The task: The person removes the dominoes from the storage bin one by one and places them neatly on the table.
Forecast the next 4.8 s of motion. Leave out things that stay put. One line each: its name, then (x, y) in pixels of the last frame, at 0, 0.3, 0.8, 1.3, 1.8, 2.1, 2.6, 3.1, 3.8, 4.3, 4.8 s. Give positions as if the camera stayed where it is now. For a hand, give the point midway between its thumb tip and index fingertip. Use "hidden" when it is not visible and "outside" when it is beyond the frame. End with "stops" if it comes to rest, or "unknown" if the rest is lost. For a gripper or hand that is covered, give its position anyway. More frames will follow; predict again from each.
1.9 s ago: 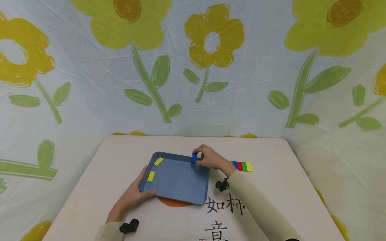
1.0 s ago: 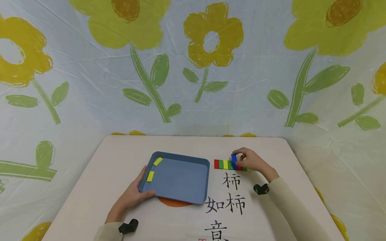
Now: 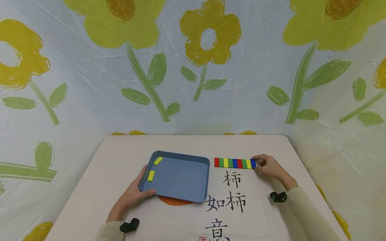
right hand: (255, 165) (255, 166) (255, 166) (253, 164) (234, 150) (215, 146) (184, 150) (161, 162) (152, 174) stops

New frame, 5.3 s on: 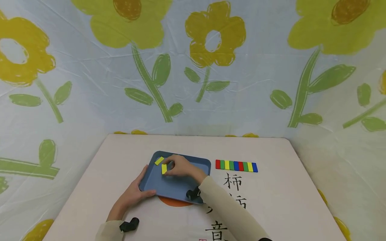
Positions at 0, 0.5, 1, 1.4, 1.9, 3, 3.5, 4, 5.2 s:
yellow domino: (164, 169) (185, 163) (215, 164) (241, 169) (258, 171) (260, 167) stops
right hand: (162, 170) (185, 165) (214, 165) (242, 170) (259, 172) (261, 169) (261, 169) (261, 169) (228, 154)

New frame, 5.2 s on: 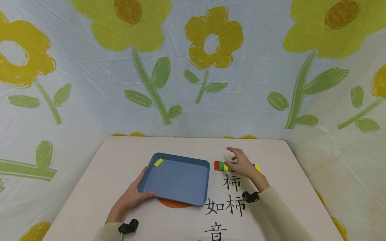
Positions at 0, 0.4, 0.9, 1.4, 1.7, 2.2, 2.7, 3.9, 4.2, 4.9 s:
yellow domino: (159, 162) (159, 162) (159, 162) (159, 162) (157, 163) (159, 170) (163, 172) (169, 171) (182, 170) (210, 169)
right hand: (227, 156) (203, 152) (176, 158) (159, 166) (152, 168) (156, 173) (163, 172) (168, 173) (180, 171) (210, 171)

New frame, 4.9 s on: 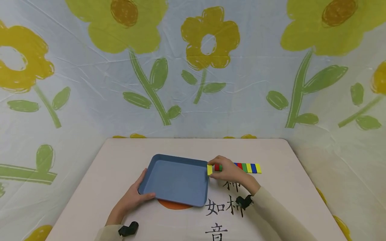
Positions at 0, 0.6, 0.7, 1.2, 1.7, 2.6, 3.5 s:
yellow domino: (210, 169) (235, 169) (239, 168) (255, 168) (263, 169) stops
right hand: (209, 172) (236, 170) (239, 170) (256, 170) (264, 171) stops

